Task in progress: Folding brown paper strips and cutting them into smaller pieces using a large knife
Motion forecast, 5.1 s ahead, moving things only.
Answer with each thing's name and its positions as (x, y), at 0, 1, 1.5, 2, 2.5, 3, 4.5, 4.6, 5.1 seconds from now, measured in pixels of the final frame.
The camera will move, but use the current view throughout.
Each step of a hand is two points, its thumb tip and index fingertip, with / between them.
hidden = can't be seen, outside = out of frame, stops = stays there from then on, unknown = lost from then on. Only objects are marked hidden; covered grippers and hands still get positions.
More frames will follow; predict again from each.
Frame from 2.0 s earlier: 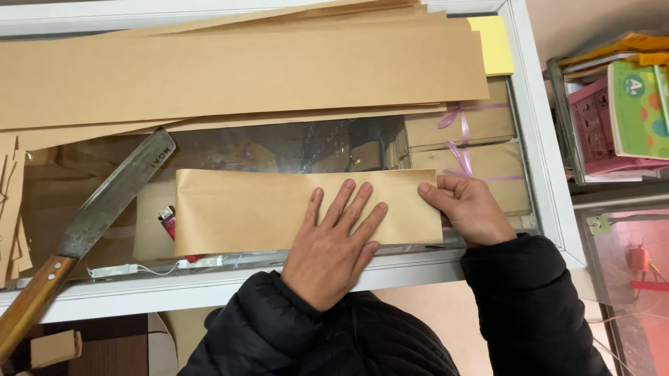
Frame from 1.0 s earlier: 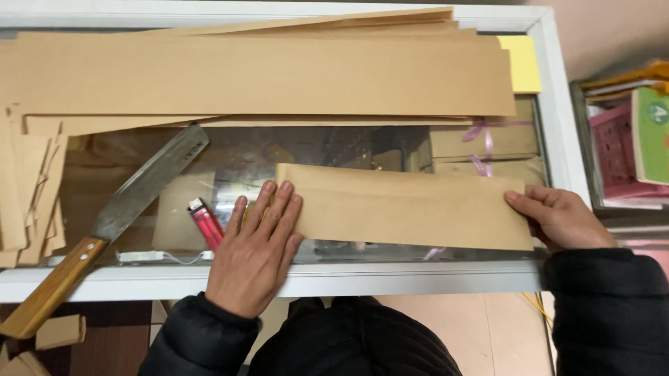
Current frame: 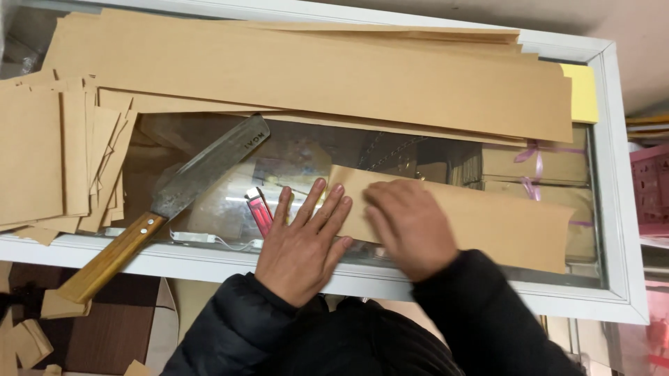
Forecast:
red lighter: (260, 213) (264, 218) (294, 188) (322, 170) (326, 161) (312, 228) (268, 218) (270, 220) (264, 225)
left hand: (351, 241)/(350, 198) (291, 216)/(261, 181) (300, 200)/(298, 181) (321, 181)/(328, 163) (325, 172)/(330, 153) (312, 239)/(321, 218) (271, 228)/(264, 185) (270, 228)/(260, 192) (298, 225)/(284, 188)
right hand: (363, 211)/(365, 193) (346, 208)/(345, 176) (344, 212)/(341, 179) (344, 216)/(343, 184) (347, 215)/(343, 184) (348, 215)/(345, 185) (394, 196)/(402, 163) (407, 200)/(422, 157) (409, 205)/(420, 193)

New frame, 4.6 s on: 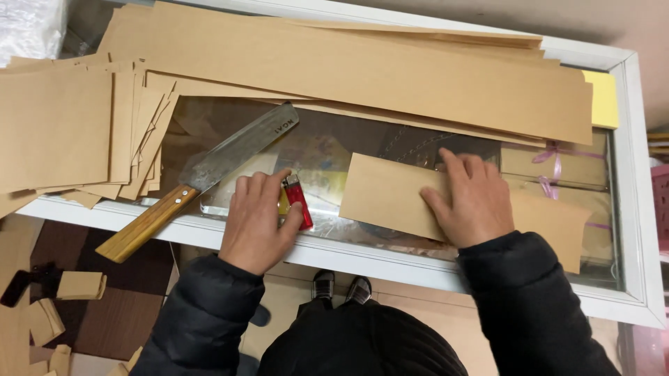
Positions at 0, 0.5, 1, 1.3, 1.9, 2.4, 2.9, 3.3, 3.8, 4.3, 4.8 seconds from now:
large knife with wooden handle: (201, 178) (201, 178) (201, 178) (201, 178) (201, 178) (195, 185) (237, 227) (223, 214) (220, 224) (276, 226) (284, 230)
folded brown paper strip: (463, 212) (472, 218) (470, 240) (411, 273) (353, 290) (414, 278) (442, 260) (441, 267) (439, 271) (400, 291) (397, 302)
left hand: (296, 209)/(289, 175) (323, 207)/(314, 170) (366, 206)/(366, 197) (320, 217)/(322, 206) (209, 197)/(196, 175) (192, 208)/(170, 168) (217, 258)/(200, 225) (209, 247)/(190, 215) (209, 256)/(185, 224) (267, 257)/(243, 224) (272, 259)/(255, 226)
right hand: (428, 193)/(444, 153) (429, 199)/(439, 189) (447, 234)/(455, 208) (410, 253)/(431, 252) (334, 261)/(344, 260) (412, 227)/(409, 250) (447, 206)/(433, 226) (445, 213)/(444, 239) (444, 219)/(442, 243) (392, 245)/(387, 247) (374, 258)/(386, 263)

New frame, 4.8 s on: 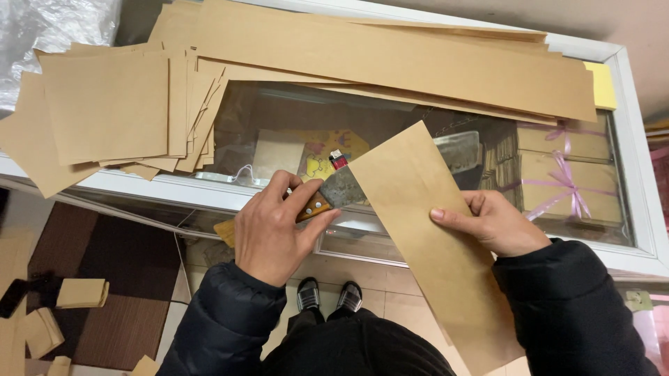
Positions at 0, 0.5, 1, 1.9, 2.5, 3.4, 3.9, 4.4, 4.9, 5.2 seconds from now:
large knife with wooden handle: (348, 187) (307, 193) (347, 181) (344, 184) (305, 180) (232, 145) stops
folded brown paper strip: (447, 253) (468, 245) (435, 250) (431, 252) (437, 255) (476, 162) (483, 132) (447, 139) (356, 143) (379, 145)
plain brown paper strip: hidden hidden hidden hidden hidden (450, 182) (476, 149) stops
left hand: (336, 215)/(319, 186) (295, 222)/(275, 190) (338, 209)/(316, 181) (331, 209)/(313, 177) (293, 205)/(277, 171) (241, 161)/(215, 147) (359, 189)/(352, 187) (389, 132)/(386, 139) (268, 122)/(276, 153) (302, 133)/(299, 83)
right hand: (423, 216)/(432, 222) (460, 210)/(453, 219) (423, 215)/(416, 221) (420, 220)/(411, 227) (424, 224)/(421, 232) (453, 146)/(473, 143) (469, 108)/(457, 96) (433, 118)/(419, 112) (467, 164)/(460, 168) (459, 156)/(458, 173)

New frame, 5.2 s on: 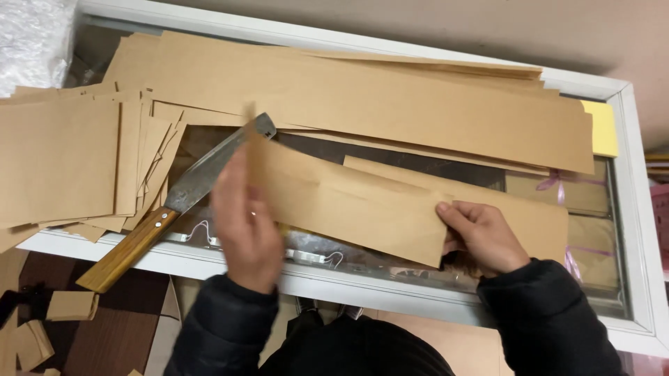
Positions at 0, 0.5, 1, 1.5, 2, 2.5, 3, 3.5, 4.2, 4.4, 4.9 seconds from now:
folded brown paper strip: (345, 204) (363, 216) (368, 218) (370, 221) (369, 223) (370, 221) (370, 221) (370, 221) (373, 224) stops
left hand: (251, 200)/(242, 151) (380, 247)/(398, 211) (414, 268)/(400, 212) (329, 236)/(331, 197) (327, 235)/(331, 198) (327, 235)/(330, 198) (326, 235)/(331, 198) (326, 235)/(331, 199) (333, 240)/(333, 204) (335, 243)/(334, 204) (337, 245)/(331, 200)
right hand: (440, 206)/(438, 225) (417, 208)/(413, 228) (412, 216)/(428, 231) (414, 216)/(438, 231) (413, 216)/(437, 232) (414, 215)/(436, 229) (414, 216)/(437, 231) (413, 215)/(439, 230) (417, 216)/(439, 231) (421, 218)/(445, 235) (345, 229)/(343, 207)

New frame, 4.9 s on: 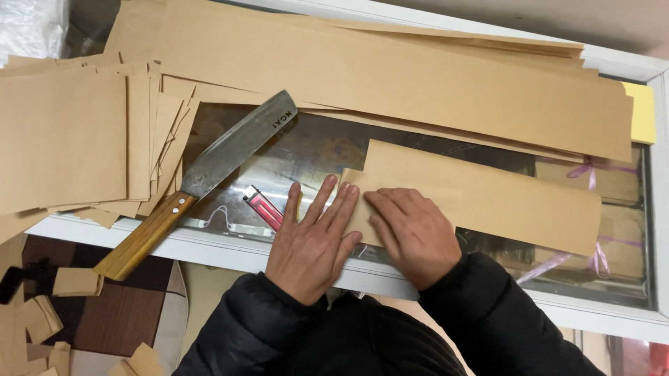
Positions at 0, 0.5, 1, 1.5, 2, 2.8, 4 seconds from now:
red lighter: (266, 209) (266, 207) (298, 195) (338, 186) (339, 148) (327, 225) (332, 200)
left hand: (361, 234)/(356, 188) (286, 205)/(264, 190) (294, 212)/(291, 195) (333, 200)/(338, 183) (337, 163)/(336, 147) (325, 236)/(332, 218) (330, 214)/(332, 198)
right hand: (370, 218)/(367, 194) (355, 223)/(349, 189) (353, 225)/(351, 192) (352, 224)/(350, 193) (356, 221)/(350, 194) (355, 222)/(351, 194) (352, 229)/(350, 195)

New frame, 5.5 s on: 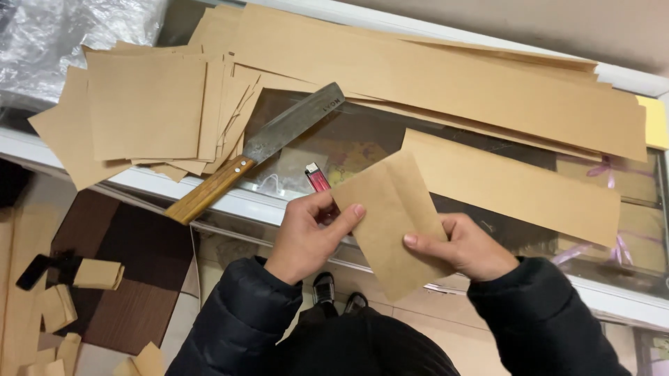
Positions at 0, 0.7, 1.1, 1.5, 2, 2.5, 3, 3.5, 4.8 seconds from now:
large knife with wooden handle: (257, 150) (254, 151) (276, 182) (274, 188) (329, 182) (339, 178) (317, 184) (340, 192) (332, 193)
folded brown paper strip: (392, 225) (457, 223) (456, 199) (447, 198) (405, 200) (401, 207) (423, 206) (406, 213) (401, 234)
left hand: (361, 208)/(357, 212) (250, 180)/(234, 148) (259, 213)/(244, 186) (260, 216)/(242, 187) (316, 210)/(295, 180) (326, 199)/(307, 174) (306, 213)/(283, 179) (327, 219)/(307, 184) (320, 219)/(306, 181)
right hand: (395, 244)/(403, 248) (462, 228)/(452, 236) (462, 207)/(452, 216) (456, 206)/(439, 213) (412, 215)/(405, 218) (408, 221)/(405, 226) (433, 221)/(427, 225) (418, 229)/(413, 235) (413, 244)/(409, 249)

